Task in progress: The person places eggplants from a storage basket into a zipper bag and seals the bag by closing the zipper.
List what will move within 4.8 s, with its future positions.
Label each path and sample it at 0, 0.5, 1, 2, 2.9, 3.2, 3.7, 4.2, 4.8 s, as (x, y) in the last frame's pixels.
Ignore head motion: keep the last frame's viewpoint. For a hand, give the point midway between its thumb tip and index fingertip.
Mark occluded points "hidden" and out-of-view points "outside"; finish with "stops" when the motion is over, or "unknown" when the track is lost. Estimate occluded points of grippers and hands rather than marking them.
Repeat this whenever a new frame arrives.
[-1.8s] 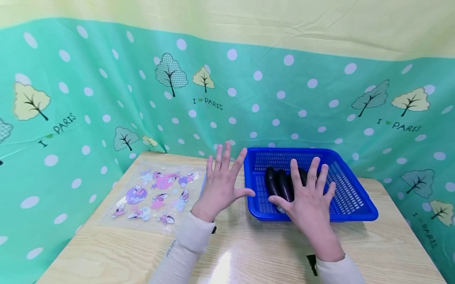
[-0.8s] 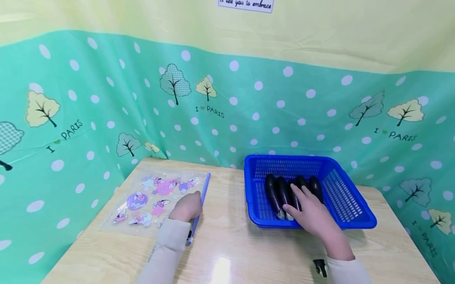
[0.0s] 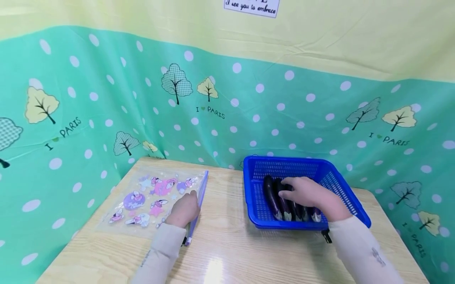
dark purple eggplant: (271, 196) (271, 196) (265, 197) (266, 181) (265, 178) (265, 178) (274, 167) (264, 182) (222, 217)
left hand: (191, 203) (191, 205) (191, 207) (191, 190) (191, 188) (191, 187) (191, 188) (193, 190) (194, 206)
right hand: (279, 190) (272, 187) (264, 199) (266, 185) (262, 178) (265, 179) (278, 169) (272, 185) (226, 222)

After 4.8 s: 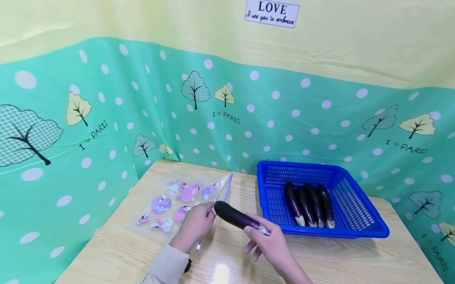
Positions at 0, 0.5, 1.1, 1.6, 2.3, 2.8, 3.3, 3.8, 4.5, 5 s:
dark purple eggplant: (240, 219) (228, 212) (217, 198) (208, 192) (201, 190) stops
dark purple eggplant: (293, 203) (293, 203) (293, 203) (293, 203) (293, 203) (293, 203) (292, 203) (281, 192) (278, 179) (278, 183)
left hand: (210, 208) (210, 207) (211, 208) (213, 209) (214, 212) (214, 217) stops
right hand: (242, 223) (229, 216) (219, 200) (218, 198) (222, 202) (266, 182) (288, 200) (279, 200) (280, 177) (280, 184)

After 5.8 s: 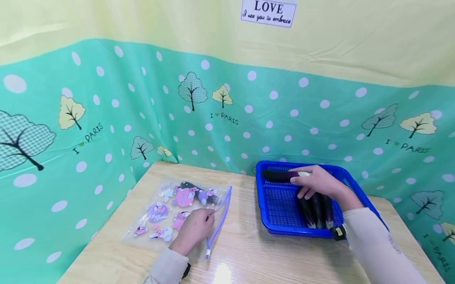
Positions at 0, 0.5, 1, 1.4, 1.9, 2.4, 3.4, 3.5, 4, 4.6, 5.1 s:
dark purple eggplant: (284, 176) (272, 198) (236, 231) (217, 220) (210, 204) (203, 202) (199, 200) stops
dark purple eggplant: (306, 207) (306, 207) (306, 207) (306, 207) (306, 207) (306, 207) (306, 207) (306, 207) (306, 207) (305, 209) (289, 200)
right hand: (289, 178) (277, 202) (239, 234) (219, 223) (215, 210) (217, 211) (220, 211) (223, 210) (284, 195) (297, 199) (291, 206)

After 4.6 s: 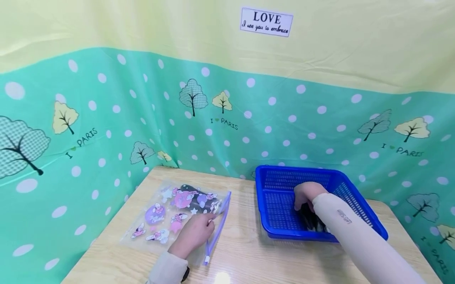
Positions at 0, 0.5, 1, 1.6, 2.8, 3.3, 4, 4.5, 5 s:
dark purple eggplant: (305, 211) (290, 204) (283, 195) (276, 185) (278, 198) (244, 229) (216, 217) (205, 214) (197, 209)
right hand: (297, 203) (291, 209) (279, 194) (276, 184) (282, 201) (248, 234) (219, 221) (216, 220) (214, 219)

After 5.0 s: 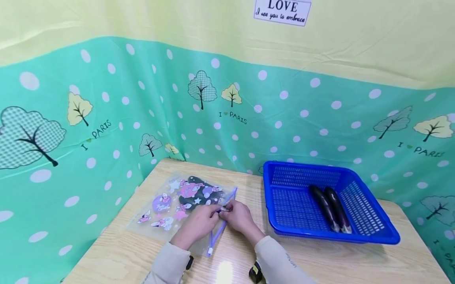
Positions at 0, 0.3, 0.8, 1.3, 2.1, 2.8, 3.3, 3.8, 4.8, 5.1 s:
dark purple eggplant: (324, 207) (324, 207) (324, 207) (328, 207) hidden (286, 184) (288, 181) (292, 195) (236, 231) (222, 227)
left hand: (217, 211) (218, 214) (215, 218) (213, 236) (212, 232) (211, 232) stops
right hand: (220, 214) (223, 212) (243, 199) (320, 195) unknown

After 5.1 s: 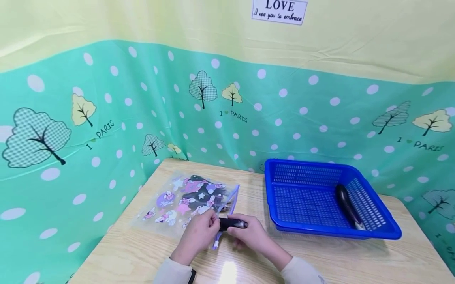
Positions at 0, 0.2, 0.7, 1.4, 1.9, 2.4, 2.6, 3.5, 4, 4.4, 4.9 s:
dark purple eggplant: (224, 223) (218, 217) (207, 211) (202, 209) stops
dark purple eggplant: (348, 206) (348, 206) (348, 206) (348, 206) (348, 206) (348, 206) (350, 205) (293, 185) (288, 176) (287, 175) (291, 175)
right hand: (225, 224) (220, 221) (221, 217) (233, 224) (305, 179) (339, 195) (341, 200) (291, 189) (285, 172) (282, 177) (287, 176)

